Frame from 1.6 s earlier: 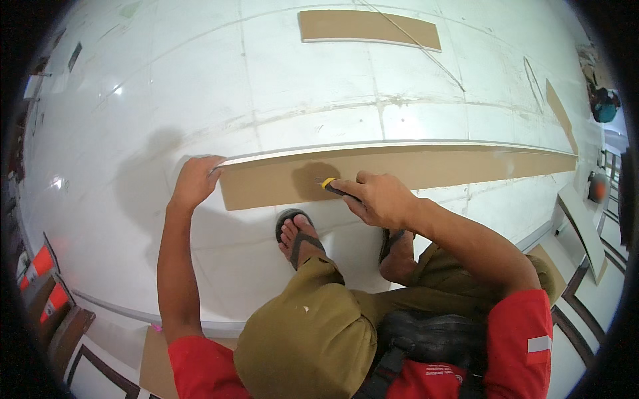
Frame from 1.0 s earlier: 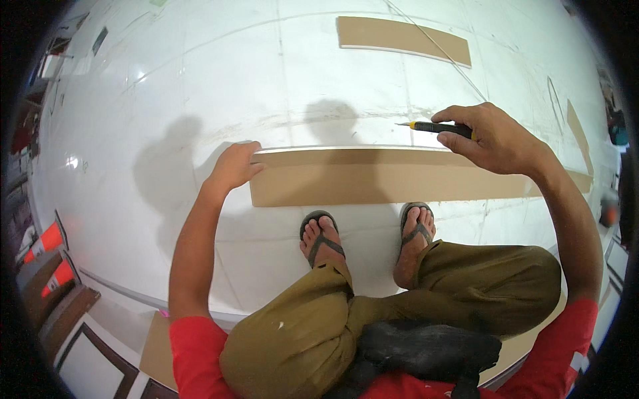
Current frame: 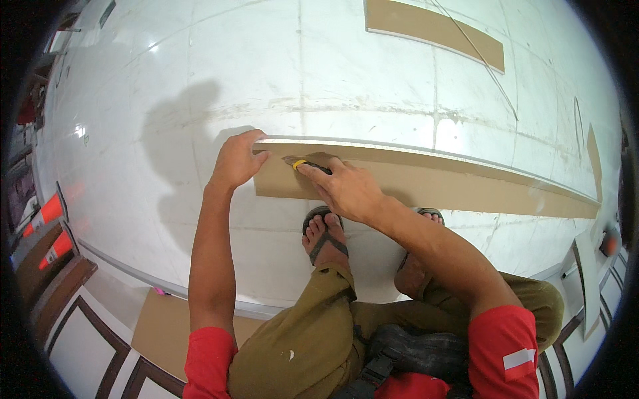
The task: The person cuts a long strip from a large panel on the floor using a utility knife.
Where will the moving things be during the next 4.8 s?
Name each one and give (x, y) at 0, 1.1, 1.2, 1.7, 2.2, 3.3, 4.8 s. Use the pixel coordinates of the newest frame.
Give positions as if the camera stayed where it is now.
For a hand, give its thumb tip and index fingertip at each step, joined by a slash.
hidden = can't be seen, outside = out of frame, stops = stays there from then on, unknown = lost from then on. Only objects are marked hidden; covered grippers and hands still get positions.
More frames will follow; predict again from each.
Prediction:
yellow and black utility knife: (310, 167) (332, 168) (334, 170) (370, 161) (333, 174) (339, 169) (364, 170)
long narrow brown drywall strip: (419, 153) (423, 159) (423, 158) (373, 155) (429, 156) (434, 158) (439, 160)
left hand: (267, 153)/(263, 142) (269, 153)/(261, 143) (269, 154)/(261, 143) (273, 156)/(267, 144) stops
right hand: (322, 188)/(304, 166) (343, 192)/(326, 167) (346, 192)/(327, 168) (388, 170)/(374, 160) (341, 193)/(328, 171) (344, 188)/(333, 170) (368, 188)/(359, 172)

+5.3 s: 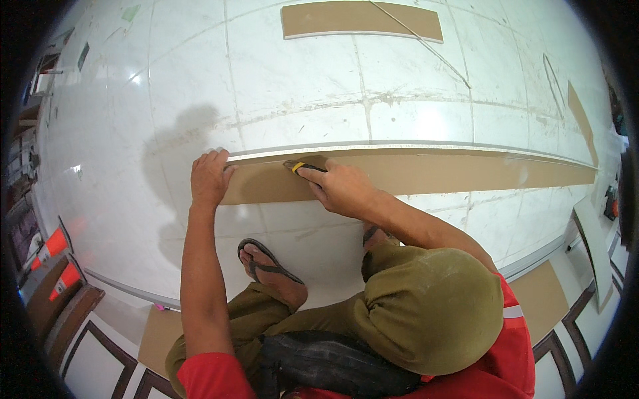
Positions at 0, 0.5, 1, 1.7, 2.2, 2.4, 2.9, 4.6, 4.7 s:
yellow and black utility knife: (308, 169) (318, 170) (332, 168) (419, 177) (402, 170) (413, 157) (400, 93) (380, 194) (378, 194)
long narrow brown drywall strip: (397, 148) (398, 147) (400, 147) (407, 135) (413, 99) stops
long wider brown and white drywall panel: (397, 175) (397, 175) (397, 175) (397, 175) (397, 175) (397, 175) (397, 173) (430, 143) (433, 144)
left hand: (233, 168)/(225, 159) (233, 168)/(225, 153) (234, 167)/(226, 152) (236, 154)/(227, 143) (204, 108)/(197, 92) (201, 157)/(199, 138) (246, 200)/(235, 162) (230, 157)/(236, 147) (231, 157)/(236, 147)
right hand: (316, 186)/(305, 172) (324, 187)/(315, 173) (338, 187)/(330, 171) (420, 190)/(416, 175) (403, 182)/(398, 184) (406, 166)/(405, 163) (405, 113)/(416, 106) (373, 201)/(366, 200) (370, 201)/(364, 199)

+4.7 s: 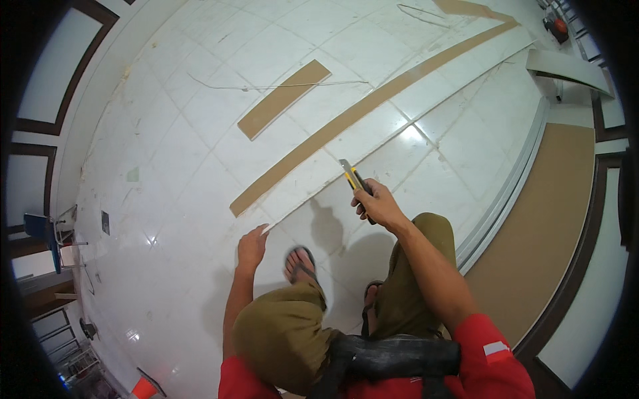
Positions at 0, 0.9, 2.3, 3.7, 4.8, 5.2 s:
yellow and black utility knife: (356, 183) (376, 192) (374, 171) (352, 163) (374, 173) (377, 177)
long wider brown and white drywall panel: (379, 135) (360, 163) (368, 148) (376, 141) (366, 152) (367, 155)
right hand: (353, 188)/(353, 193) (373, 197)/(373, 201) (372, 165)/(369, 178) (358, 176)/(354, 159) (373, 168)/(371, 173) (373, 171)/(371, 182)

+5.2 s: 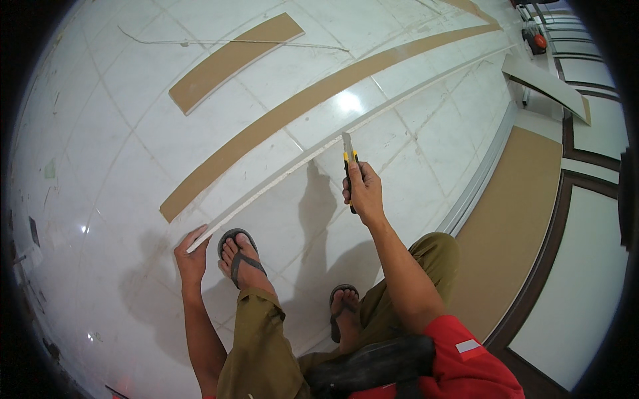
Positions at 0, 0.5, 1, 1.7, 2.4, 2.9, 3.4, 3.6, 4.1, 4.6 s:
yellow and black utility knife: (351, 170) (353, 167) (332, 181) (306, 197) (301, 195) (294, 203) (290, 205) (294, 202) (295, 199) (285, 205)
right hand: (348, 163)/(343, 175) (349, 162)/(344, 176) (332, 173)/(328, 185) (305, 187)/(302, 203) (302, 186)/(299, 202) (294, 193)/(291, 209) (291, 195)/(289, 211) (289, 199)/(288, 214) (289, 196)/(288, 211) (276, 207)/(277, 223)

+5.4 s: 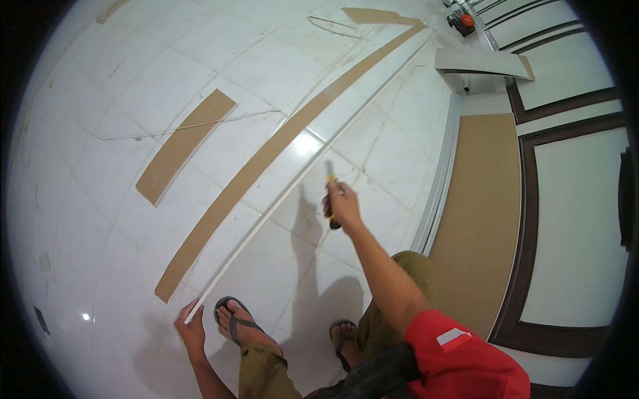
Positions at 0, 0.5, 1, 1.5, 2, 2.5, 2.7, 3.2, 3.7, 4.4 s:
yellow and black utility knife: (332, 191) (357, 153) (343, 165) (335, 189) (321, 206) (322, 201) (318, 208) (315, 213) (316, 211) (385, 206)
long wider brown and white drywall panel: (306, 169) (316, 157) (310, 166) (309, 174) (302, 180) (304, 179) (302, 178) (303, 179) (300, 181) (310, 165)
left hand: (202, 305)/(199, 300) (207, 308)/(204, 302) (194, 322)/(191, 316) (193, 331)/(189, 324) (192, 331)/(189, 325) (193, 330)/(190, 324) (192, 330)/(189, 324) (194, 331)/(190, 324) (192, 332)/(188, 326) (195, 324)/(192, 320)
right hand: (333, 180)/(330, 191) (351, 141)/(352, 156) (336, 156)/(340, 173) (327, 178)/(328, 197) (317, 189)/(322, 208) (315, 189)/(319, 208) (312, 194)/(316, 213) (308, 200)/(314, 218) (310, 198)/(314, 217) (379, 196)/(374, 198)

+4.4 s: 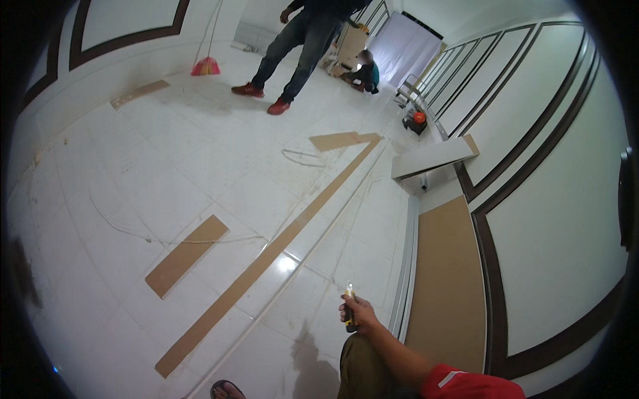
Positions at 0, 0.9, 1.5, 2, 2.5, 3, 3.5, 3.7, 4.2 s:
yellow and black utility knife: (349, 304) (279, 313) (282, 310) (286, 312) (285, 310) (284, 317) (294, 346) (282, 363) (275, 334)
long wider brown and white drywall panel: (286, 279) (282, 287) (282, 286) (285, 287) (282, 286) (284, 291) (272, 306) (274, 309) (265, 308)
left hand: outside outside outside outside outside outside outside outside (207, 385)/(201, 375)
right hand: (342, 297)/(340, 300) (266, 308)/(273, 318) (266, 309)/(274, 314) (269, 309)/(274, 314) (270, 305)/(275, 312) (269, 313)/(274, 320) (282, 350)/(285, 349) (280, 369)/(284, 364) (272, 332)/(272, 337)

